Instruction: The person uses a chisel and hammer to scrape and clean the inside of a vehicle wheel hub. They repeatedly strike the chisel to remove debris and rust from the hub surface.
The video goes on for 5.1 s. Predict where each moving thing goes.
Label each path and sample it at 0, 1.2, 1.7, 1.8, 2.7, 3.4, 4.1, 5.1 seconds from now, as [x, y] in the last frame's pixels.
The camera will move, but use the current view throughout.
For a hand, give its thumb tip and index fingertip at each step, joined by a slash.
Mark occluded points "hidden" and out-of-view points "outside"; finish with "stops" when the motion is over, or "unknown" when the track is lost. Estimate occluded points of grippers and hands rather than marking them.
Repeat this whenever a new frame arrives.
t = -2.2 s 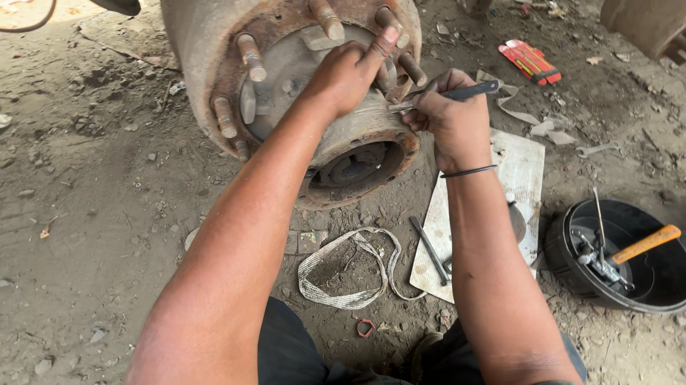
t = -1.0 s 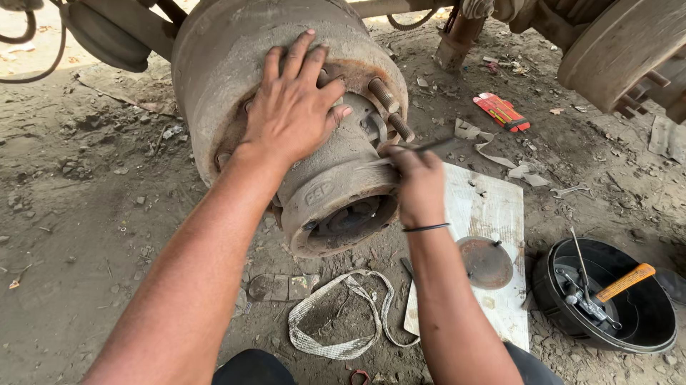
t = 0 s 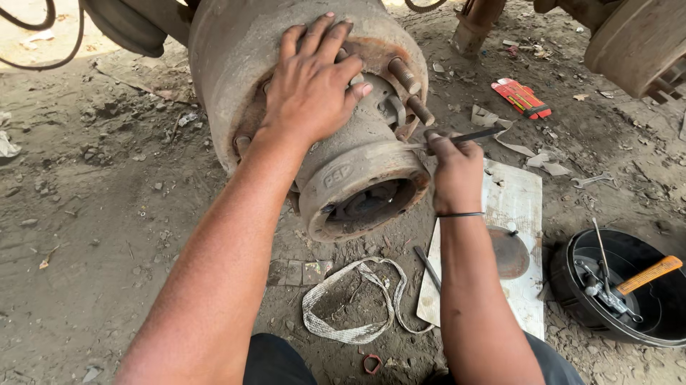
dark flat metal chisel: [456, 140] [448, 138] [421, 131] [415, 133] [450, 137] [444, 144] [438, 152] [425, 126]
left hand: [368, 90]/[353, 73] [370, 85]/[354, 67] [369, 86]/[354, 67] [371, 86]/[357, 62] [347, 81]/[370, 67] [371, 97]/[374, 60] [369, 98]/[369, 60] [325, 85]/[357, 53]
right hand: [423, 135]/[418, 135] [424, 132]/[416, 132] [413, 134]/[407, 133] [405, 136]/[402, 136] [412, 141]/[403, 140] [407, 145]/[405, 149] [403, 152]/[400, 153] [399, 128]/[396, 118]

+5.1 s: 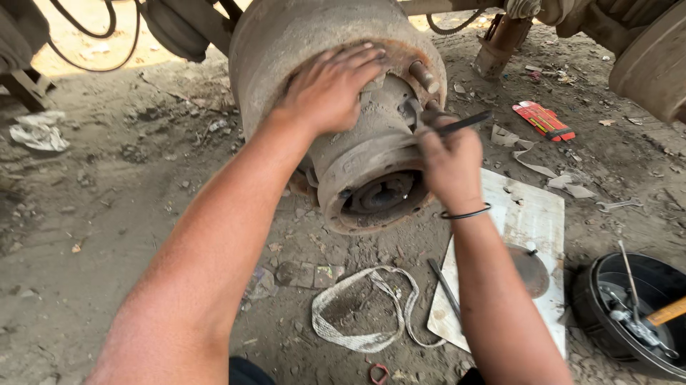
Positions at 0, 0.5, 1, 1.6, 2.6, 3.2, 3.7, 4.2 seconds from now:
dark flat metal chisel: [442, 130] [455, 126] [417, 132] [422, 127] [444, 118] [430, 127] [458, 122] [458, 123]
left hand: [347, 90]/[379, 62] [347, 103]/[369, 68] [350, 92]/[348, 95] [349, 89]/[346, 95] [349, 88]/[346, 95] [349, 88]/[346, 93] [345, 87]/[342, 94] [343, 86]/[339, 94]
right hand: [416, 131]/[414, 122] [423, 127]/[414, 123] [404, 134]/[399, 131] [404, 128]/[403, 136] [415, 117]/[410, 120] [414, 130]/[406, 132] [436, 124]/[429, 125] [430, 125]/[421, 127]

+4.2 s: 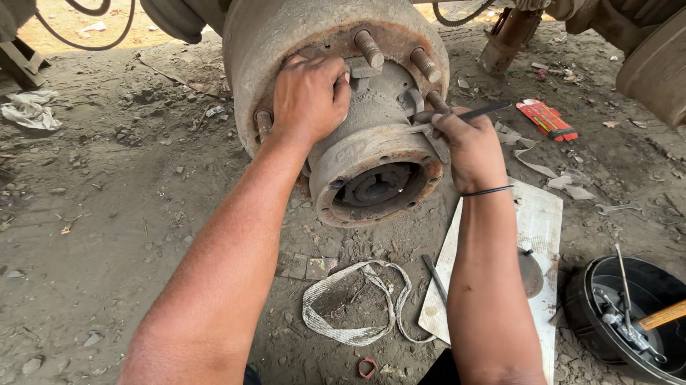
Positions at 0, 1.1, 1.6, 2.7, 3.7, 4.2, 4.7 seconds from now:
dark flat metal chisel: [459, 118] [458, 123] [471, 125] [435, 126] [423, 130] [464, 132] [528, 312]
right hand: [430, 118]/[421, 120] [429, 126]/[422, 126] [440, 126]/[435, 125] [408, 127]/[408, 121] [400, 133]/[400, 121] [442, 131]/[441, 134] [516, 305]/[511, 306]

